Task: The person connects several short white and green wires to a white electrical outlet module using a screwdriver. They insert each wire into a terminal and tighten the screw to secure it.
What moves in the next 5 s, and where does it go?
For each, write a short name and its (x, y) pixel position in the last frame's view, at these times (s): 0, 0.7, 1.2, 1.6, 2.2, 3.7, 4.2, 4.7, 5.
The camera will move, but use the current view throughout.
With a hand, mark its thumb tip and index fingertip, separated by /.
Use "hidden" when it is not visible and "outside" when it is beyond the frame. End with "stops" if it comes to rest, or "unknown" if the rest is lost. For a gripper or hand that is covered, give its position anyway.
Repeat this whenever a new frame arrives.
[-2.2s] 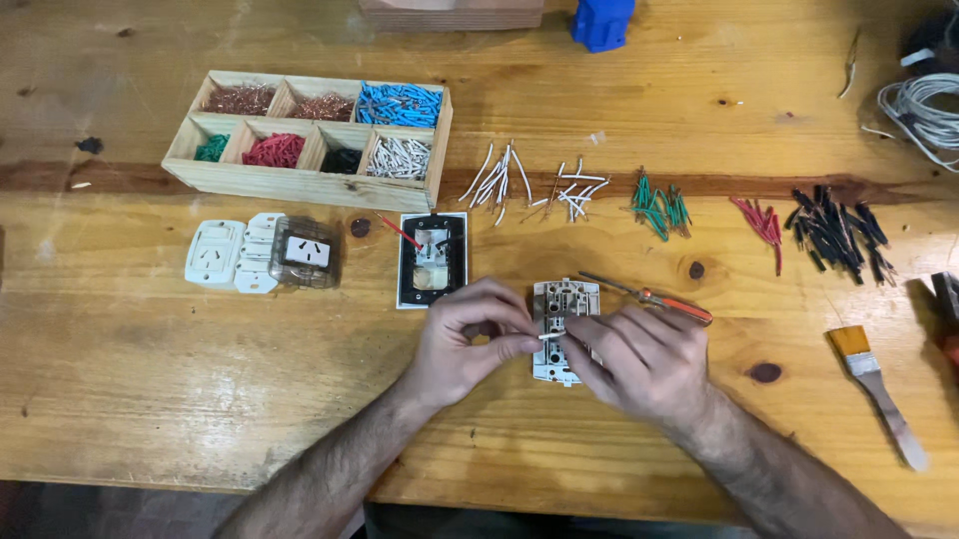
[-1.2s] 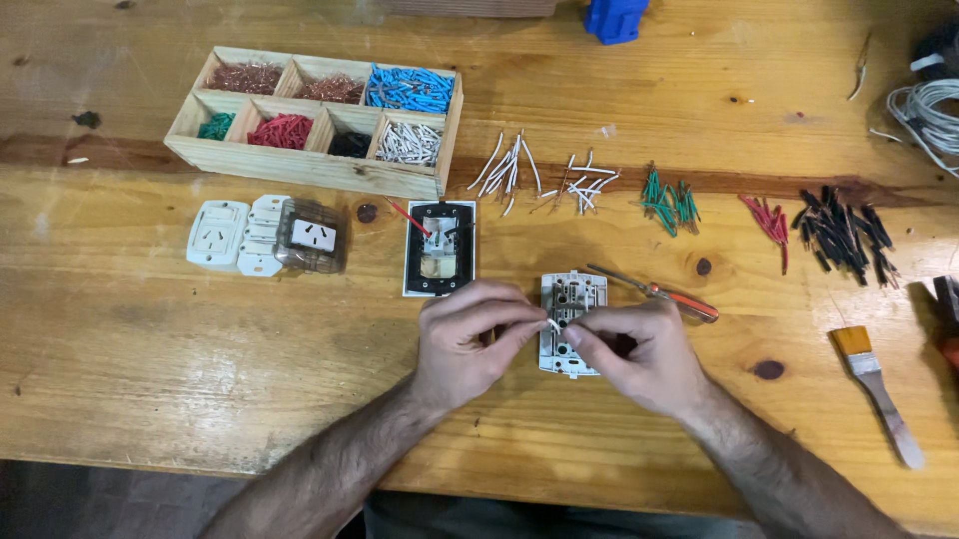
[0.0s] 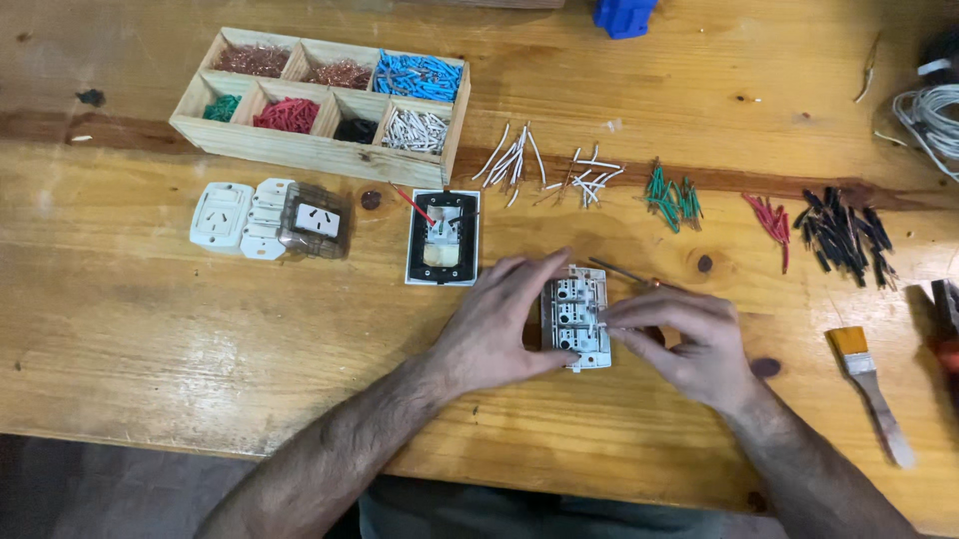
white electrical outlet module: (577, 317) (573, 313) (573, 316) (577, 322) (577, 323) (575, 325) (574, 327) (561, 297) (556, 299)
orange-handled screwdriver: (652, 283) (652, 283) (652, 283) (652, 283) (652, 283) (652, 283) (652, 283) (661, 282) (681, 277)
short white wire: (599, 323) (605, 321) (605, 313) (610, 314) (617, 310) (602, 310) (610, 314) hidden hidden
left hand: (570, 361)/(567, 252) (581, 371)/(567, 251) (575, 362)/(566, 263) (572, 357)/(568, 268) (566, 353)/(570, 282) (567, 351)/(569, 294) (569, 356)/(574, 295) (563, 349)/(565, 251) (555, 340)/(560, 244)
right hand: (606, 330)/(608, 323) (613, 322)/(611, 322) (611, 316)/(603, 311) (613, 316)/(615, 309) (620, 317)/(624, 305) (604, 311)/(602, 319) (603, 317)/(596, 309) (652, 293)/(656, 273) (673, 292)/(665, 274)

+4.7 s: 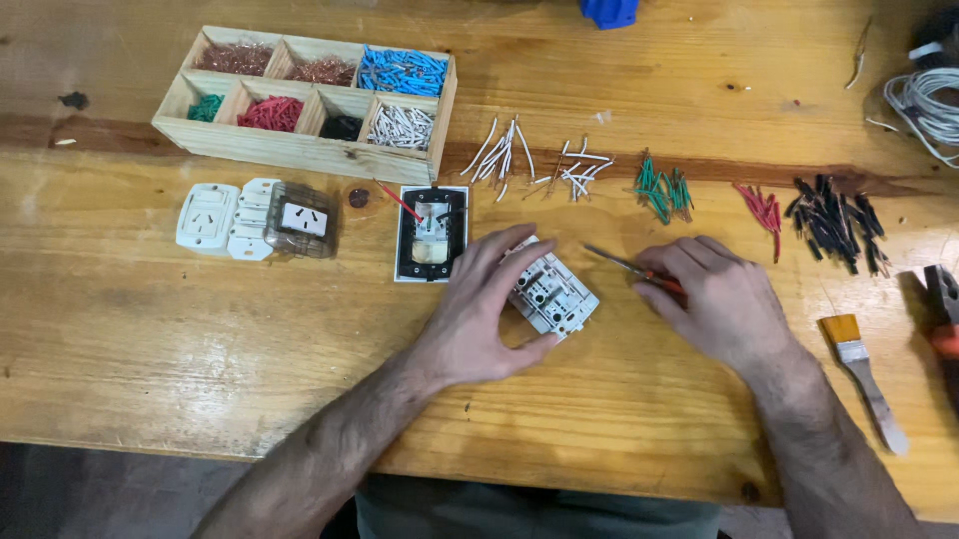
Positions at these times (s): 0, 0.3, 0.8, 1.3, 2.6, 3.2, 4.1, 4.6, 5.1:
white electrical outlet module: (550, 290) (546, 293) (545, 295) (545, 299) (542, 310) (545, 310) (543, 310) (548, 314) (555, 310)
orange-handled screwdriver: (646, 273) (662, 268) (643, 307) (636, 310) (628, 329) (630, 330) (658, 282) (641, 277) (641, 276)
left hand: (554, 343)/(553, 244) (546, 334)/(548, 237) (536, 330)/(546, 247) (538, 336)/(550, 251) (540, 349)/(545, 267) (538, 350)/(545, 272) (541, 352)/(548, 267) (545, 355)/(549, 259) (551, 350)/(556, 260)
right hand: (643, 284)/(647, 264) (664, 283)/(655, 265) (636, 322)/(622, 298) (637, 325)/(621, 301) (620, 336)/(627, 325) (617, 340)/(625, 331) (642, 294)/(645, 275) (624, 289)/(627, 268) (623, 284)/(631, 262)

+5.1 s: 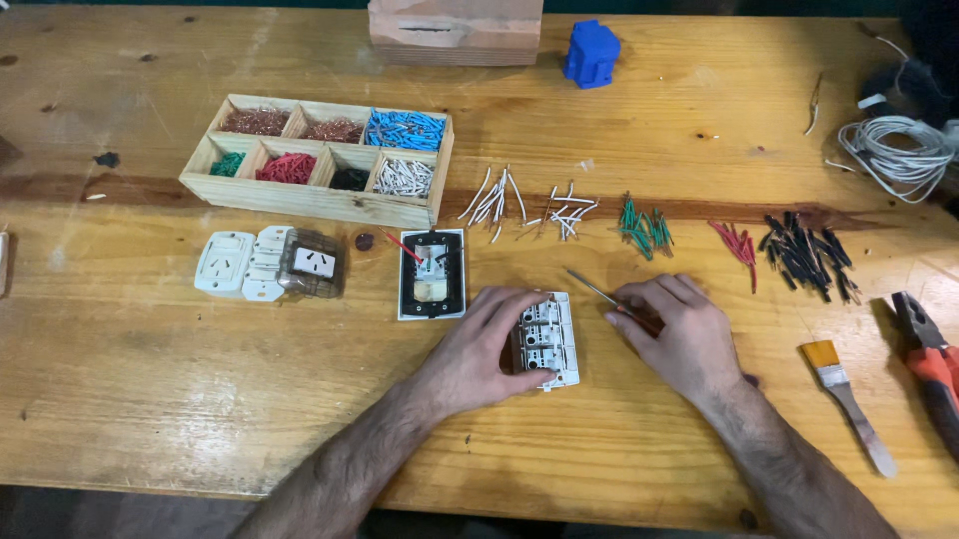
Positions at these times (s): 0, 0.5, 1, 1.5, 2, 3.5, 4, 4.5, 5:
orange-handled screwdriver: (623, 305) (625, 307) (585, 293) stops
short red wire: hidden hidden hidden hidden (735, 248) (689, 275) (687, 287) (628, 328) (610, 325)
left hand: (545, 378)/(546, 293) (551, 375)/(552, 292) (609, 334)/(615, 270) (688, 295)/(700, 259) (679, 273)/(688, 236) (676, 253)/(680, 242) (671, 272)/(672, 264) (587, 320)/(595, 302) (574, 335)/(579, 309)
right hand: (612, 316)/(618, 295) (612, 310)/(620, 294) (757, 245)/(764, 234) (746, 254)/(756, 249) (735, 251)/(742, 246) (676, 297)/(688, 286) (682, 294)/(698, 275) (608, 327)/(608, 326) (566, 323)/(566, 318)

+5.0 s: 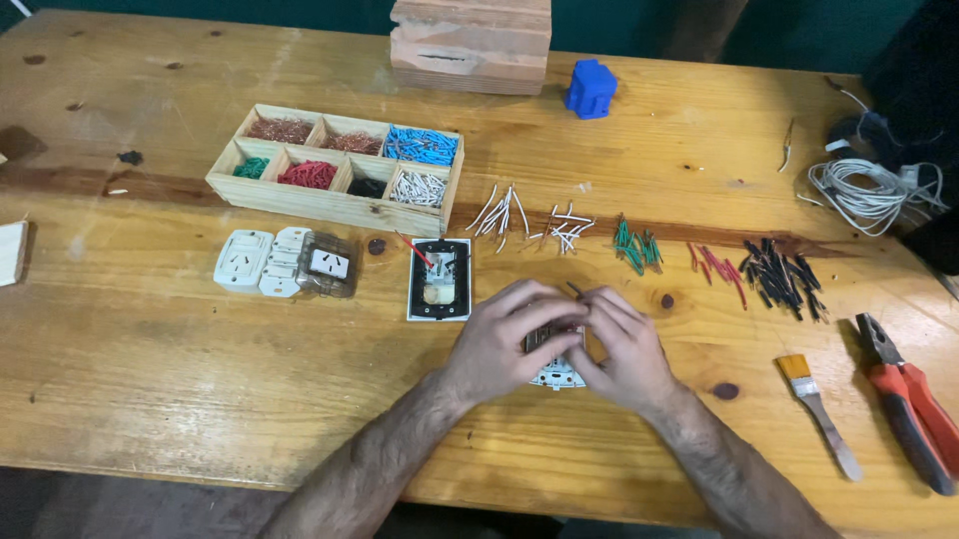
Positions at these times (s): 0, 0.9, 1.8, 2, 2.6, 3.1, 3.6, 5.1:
orange-handled screwdriver: (575, 289) (575, 289) (575, 289) (575, 289) (575, 289) (614, 306) (621, 309) (626, 308)
short red wire: (612, 329) (582, 324) (543, 298) (548, 308) hidden hidden hidden (559, 310)
left hand: (578, 336)/(584, 313) (575, 329)/(582, 318) (537, 299)/(547, 289) (542, 308)/(550, 301) (547, 314)/(557, 307) (552, 312)/(564, 300) (553, 313)/(569, 285) (563, 316)/(579, 269)
right hand: (568, 329)/(569, 324) (584, 327)/(585, 326) (597, 311)/(597, 304) (590, 317)/(590, 309) (590, 321)/(592, 313) (617, 333)/(621, 305) (613, 333)/(617, 311) (617, 335)/(621, 302)

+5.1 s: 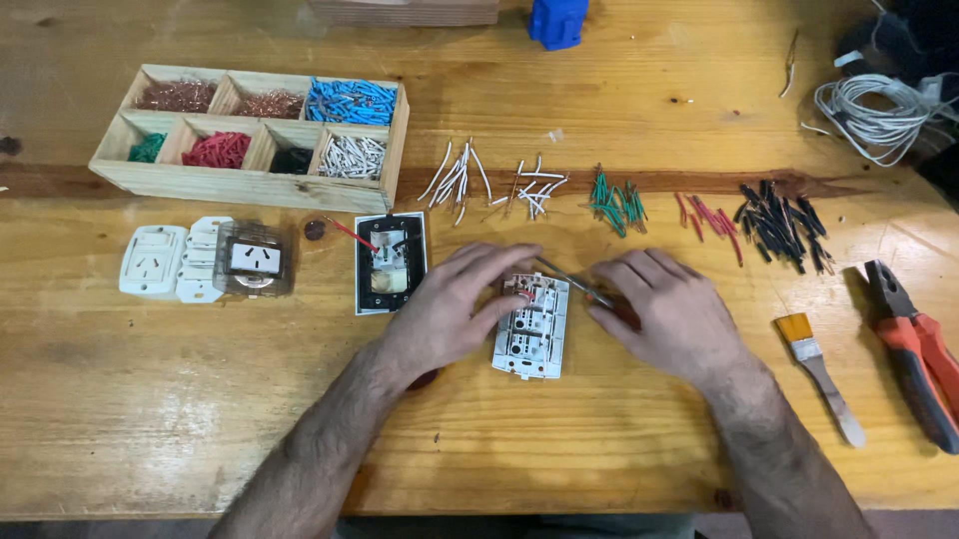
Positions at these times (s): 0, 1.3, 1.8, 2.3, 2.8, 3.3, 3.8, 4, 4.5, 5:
orange-handled screwdriver: (596, 295) (614, 308) (608, 303) (605, 304) (604, 303) (606, 305) (608, 309) stops
left hand: (528, 299)/(543, 242) (530, 367)/(536, 282) (535, 367)/(535, 282) stops
right hand: (595, 308)/(597, 271) (624, 321)/(620, 313) (617, 322)/(615, 306) (605, 319)/(604, 305) (606, 323)/(618, 306) (603, 330)/(613, 311) (600, 324)/(608, 312) (599, 329)/(611, 314) (599, 322)/(609, 317) (602, 328)/(617, 311)

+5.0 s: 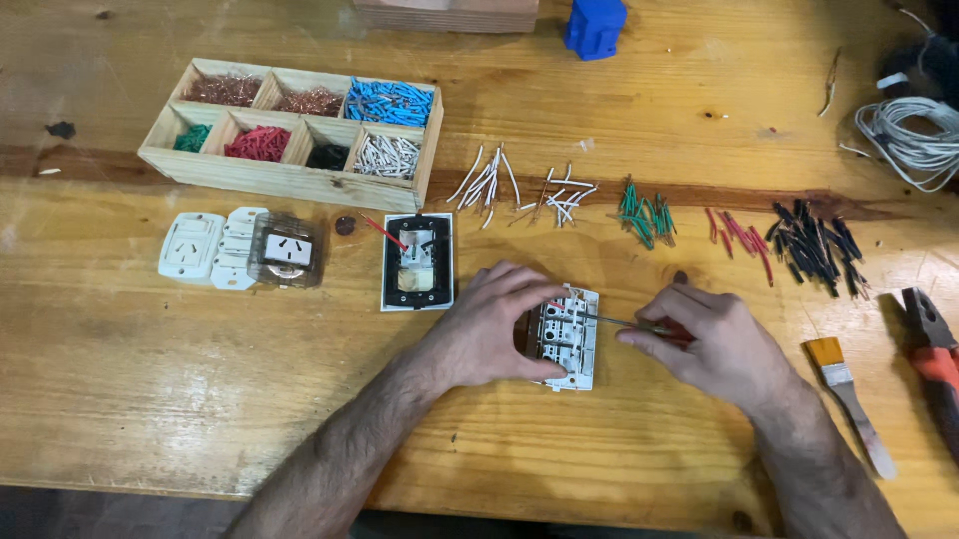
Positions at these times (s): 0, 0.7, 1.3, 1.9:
orange-handled screwdriver: (643, 326) (650, 330) (654, 295) (661, 296)
left hand: (560, 380)/(565, 294) (563, 385)/(567, 298) (574, 381)/(570, 287) (573, 357)/(566, 271)
right hand: (627, 341)/(644, 324) (632, 338)/(635, 330) (638, 306)/(643, 282) (734, 265)/(750, 240)

